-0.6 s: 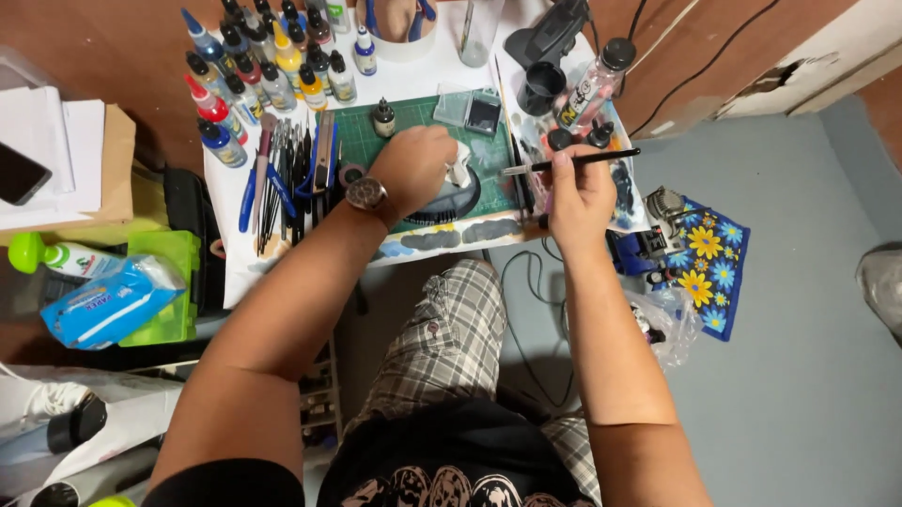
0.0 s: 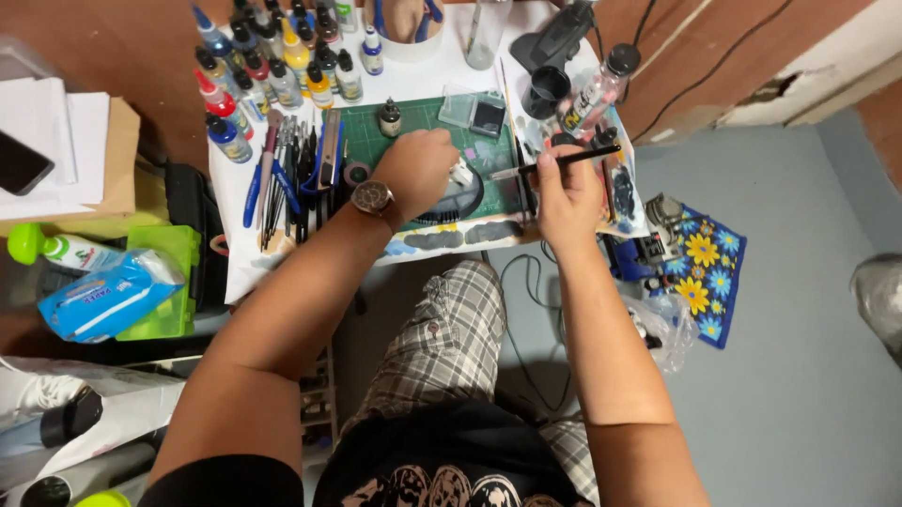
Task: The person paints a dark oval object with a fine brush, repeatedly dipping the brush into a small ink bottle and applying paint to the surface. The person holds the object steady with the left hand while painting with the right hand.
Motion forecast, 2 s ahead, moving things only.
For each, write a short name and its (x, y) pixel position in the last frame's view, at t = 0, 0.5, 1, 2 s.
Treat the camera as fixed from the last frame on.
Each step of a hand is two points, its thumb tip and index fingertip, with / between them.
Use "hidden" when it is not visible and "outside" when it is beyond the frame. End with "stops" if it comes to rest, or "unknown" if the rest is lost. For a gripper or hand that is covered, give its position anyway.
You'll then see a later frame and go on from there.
black-handled paintbrush: (555, 161) (516, 156) (496, 161) (540, 174)
right hand: (549, 158)/(546, 163) (497, 159)/(500, 163) (479, 163)/(482, 169) (535, 168)/(533, 169)

